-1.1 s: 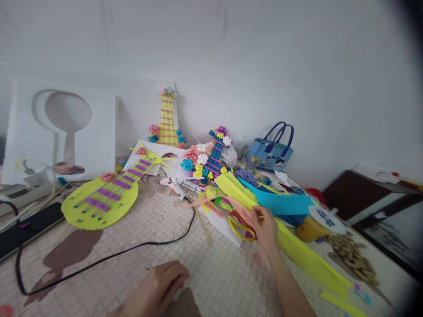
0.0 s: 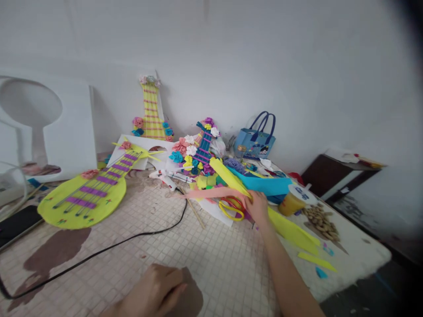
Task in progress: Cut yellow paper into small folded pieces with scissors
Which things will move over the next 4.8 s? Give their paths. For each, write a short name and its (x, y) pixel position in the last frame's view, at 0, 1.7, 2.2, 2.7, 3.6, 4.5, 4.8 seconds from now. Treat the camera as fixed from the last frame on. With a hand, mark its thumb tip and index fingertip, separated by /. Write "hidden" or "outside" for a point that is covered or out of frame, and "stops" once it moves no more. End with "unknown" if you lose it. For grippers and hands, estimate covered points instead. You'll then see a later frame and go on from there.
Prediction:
pink paper strip: (228, 191) (230, 204) stops
square yellow paper sheet: hidden hidden hidden (260, 156) (187, 229) (184, 230) (184, 251)
left hand: (183, 284)/(174, 299) (186, 282)/(178, 297) (186, 282)/(178, 296) (187, 281)/(179, 296) (165, 229)/(166, 217) (161, 235)/(164, 207) (155, 229)/(159, 205)

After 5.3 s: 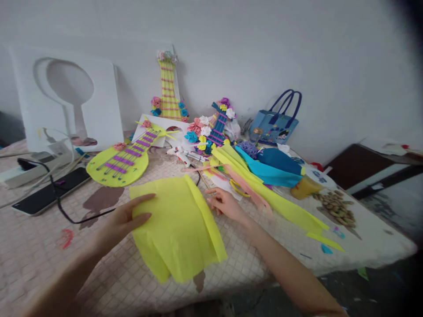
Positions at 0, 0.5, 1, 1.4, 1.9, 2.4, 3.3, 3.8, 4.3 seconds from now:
pink paper strip: (243, 184) (235, 175) (238, 144) (229, 150) hidden hidden hidden hidden hidden
square yellow paper sheet: (177, 227) (160, 220) (156, 210) (167, 226) (174, 228) (177, 216) (178, 237) stops
long yellow crepe paper: (271, 197) (273, 198) (263, 161) (268, 168) (253, 176) stops
left hand: (153, 215)/(155, 197) (146, 251)/(147, 224) (158, 251)/(159, 220) (170, 295)/(178, 247) (151, 234)/(157, 220) (170, 273)/(187, 243) (164, 207)/(169, 203) (164, 189)/(165, 188) (172, 184)/(168, 194)
right hand: (209, 200)/(206, 195) (238, 182)/(242, 174) (257, 146)/(257, 144) (246, 158)/(243, 152) (203, 206)/(204, 202) (215, 186)/(214, 188) (223, 179)/(220, 179) (235, 180)/(236, 183) (203, 204)/(203, 207)

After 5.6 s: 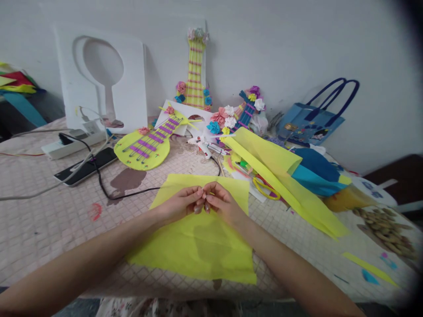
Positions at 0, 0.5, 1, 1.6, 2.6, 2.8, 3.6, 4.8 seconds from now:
square yellow paper sheet: (200, 231) (200, 231) (200, 231) (198, 225) (199, 216) (201, 213) (200, 202) (200, 200)
left hand: (204, 192)/(202, 201) (209, 200)/(204, 203) (207, 202)/(199, 212) (184, 180)/(186, 173) (175, 188)/(179, 180) (149, 270)/(170, 227) (153, 218)/(155, 206) (198, 270)/(201, 230)
right hand: (207, 198)/(206, 192) (206, 199)/(206, 194) (205, 201)/(208, 206) (233, 184)/(230, 180) (247, 202)/(240, 195) (257, 272)/(246, 235) (250, 221)/(250, 223) (220, 270)/(212, 235)

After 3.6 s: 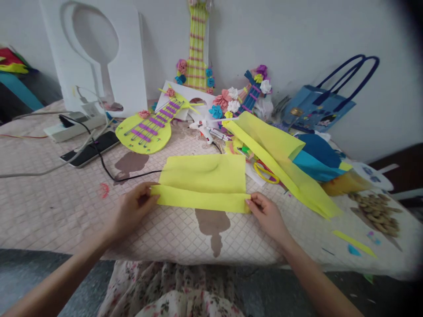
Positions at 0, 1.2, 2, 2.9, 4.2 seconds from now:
long yellow crepe paper: (281, 161) (281, 161) (281, 161) (292, 152) (287, 167)
left hand: (157, 197)/(158, 187) (199, 241)/(202, 208) (194, 224)/(199, 197) (159, 180)/(159, 167) (159, 168)/(157, 158)
right hand: (248, 201)/(248, 203) (219, 242)/(213, 212) (214, 223)/(210, 198) (272, 160)/(273, 155) unknown

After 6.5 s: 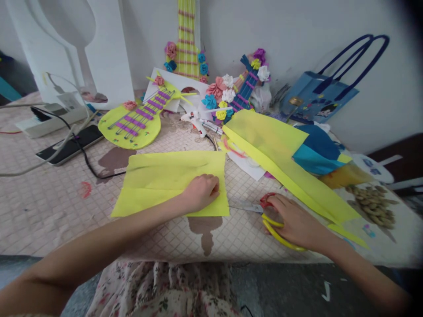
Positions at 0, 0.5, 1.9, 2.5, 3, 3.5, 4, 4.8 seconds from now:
red and yellow scissors: (262, 210) (261, 212) (257, 224) (260, 224) (258, 222) (260, 224) (262, 222) (257, 222)
left hand: (215, 192)/(215, 194) (216, 192)/(215, 193) (213, 222)/(234, 211) (215, 216)/(236, 210) stops
right hand: (265, 223)/(263, 207) (267, 225)/(264, 209) (266, 235)/(262, 219) (268, 235)/(266, 220) (267, 233)/(266, 218) (268, 234)/(271, 223) (269, 231)/(272, 221) (264, 232)/(267, 221)

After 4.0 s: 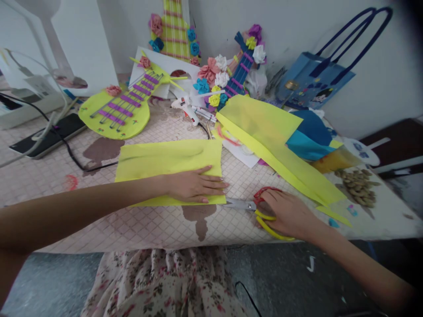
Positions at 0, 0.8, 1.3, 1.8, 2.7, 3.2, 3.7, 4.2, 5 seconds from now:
red and yellow scissors: (254, 207) (250, 208) (249, 207) (245, 208) (239, 208) (235, 208) (233, 210) (227, 208) (225, 209)
right hand: (261, 216)/(264, 205) (256, 217)/(260, 206) (254, 217)/(258, 205) (249, 218)/(254, 206) (246, 218)/(249, 206) (241, 218)/(244, 205) (240, 217)/(243, 207) (232, 219)/(236, 205) (228, 220)/(233, 205)

